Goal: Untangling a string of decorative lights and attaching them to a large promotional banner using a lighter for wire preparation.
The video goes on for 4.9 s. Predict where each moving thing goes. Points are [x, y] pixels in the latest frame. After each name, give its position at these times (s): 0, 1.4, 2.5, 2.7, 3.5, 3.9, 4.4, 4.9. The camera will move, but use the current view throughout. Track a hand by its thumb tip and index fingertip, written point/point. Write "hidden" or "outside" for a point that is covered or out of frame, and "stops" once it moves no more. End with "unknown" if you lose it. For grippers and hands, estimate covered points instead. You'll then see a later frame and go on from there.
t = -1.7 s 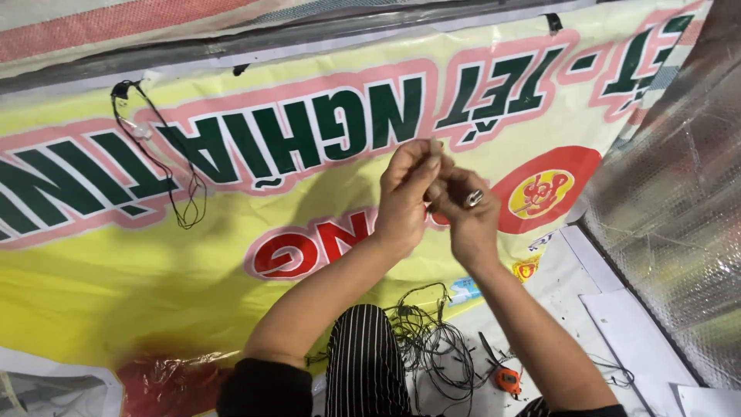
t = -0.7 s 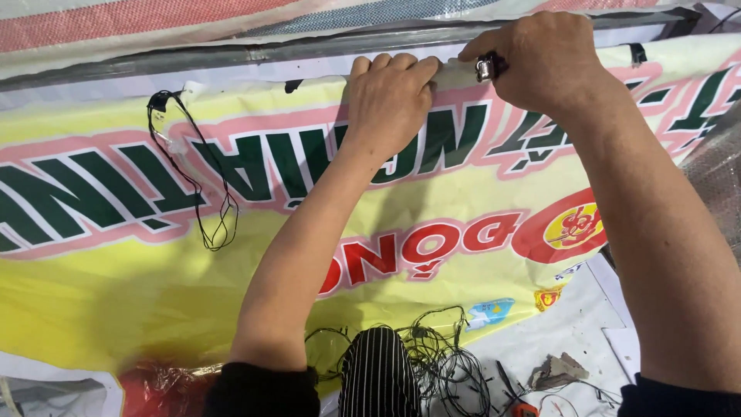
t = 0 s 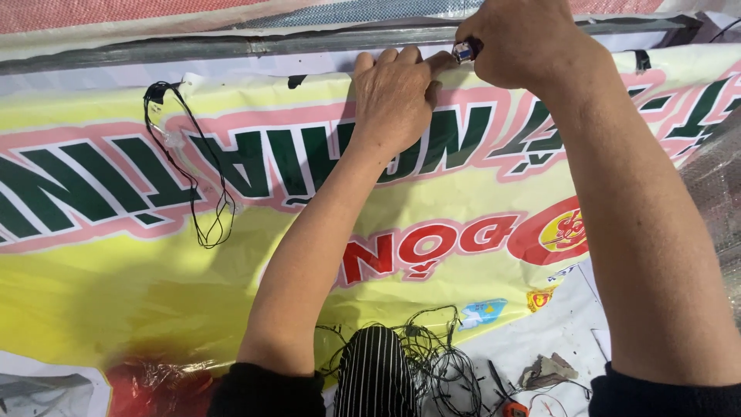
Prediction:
lighter with metal top: [465, 51] [450, 47] [457, 53] [473, 49] [471, 59] [480, 55] [465, 76] [476, 56]
left hand: [432, 83]/[436, 74] [420, 75]/[425, 61] [421, 78]/[428, 61] [418, 79]/[428, 60] [420, 88]/[436, 66] stops
right hand: [496, 51]/[473, 45] [472, 51]/[460, 37] [481, 61]/[463, 50] [472, 54]/[464, 38] [493, 61]/[477, 48] [497, 64]/[486, 56] [492, 71]/[479, 62] [495, 60]/[482, 57]

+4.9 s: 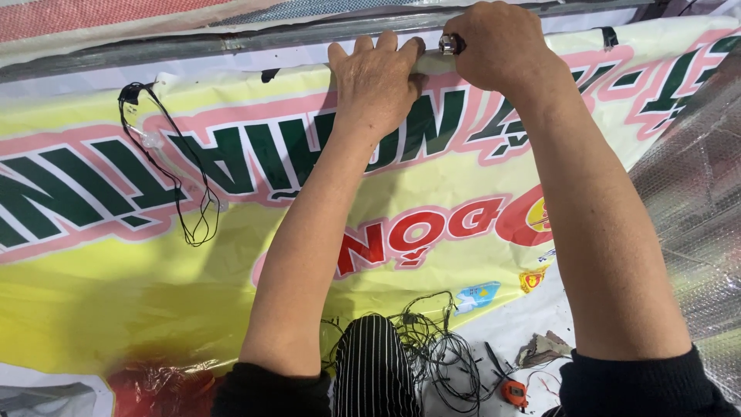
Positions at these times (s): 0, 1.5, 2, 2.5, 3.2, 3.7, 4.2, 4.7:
lighter with metal top: [450, 44] [540, 222] [544, 281] [548, 305] [521, 337] [506, 349] [487, 359] [484, 369]
translucent glue stick: hidden [508, 249] [515, 303] [518, 325] [490, 323] [479, 331] [460, 356] [457, 363]
left hand: [415, 73]/[413, 52] [412, 60]/[426, 17] [406, 67]/[402, 39] [405, 74]/[400, 38] [481, 309]/[493, 302] [482, 317]/[480, 311] [464, 319]/[461, 320] [461, 322]/[466, 321]
right hand: [469, 48]/[457, 45] [496, 219]/[493, 199] [506, 277]/[501, 258] [511, 299]/[506, 282] [487, 324]/[490, 314] [475, 339]/[474, 330] [460, 358]/[455, 355] [458, 365]/[455, 363]

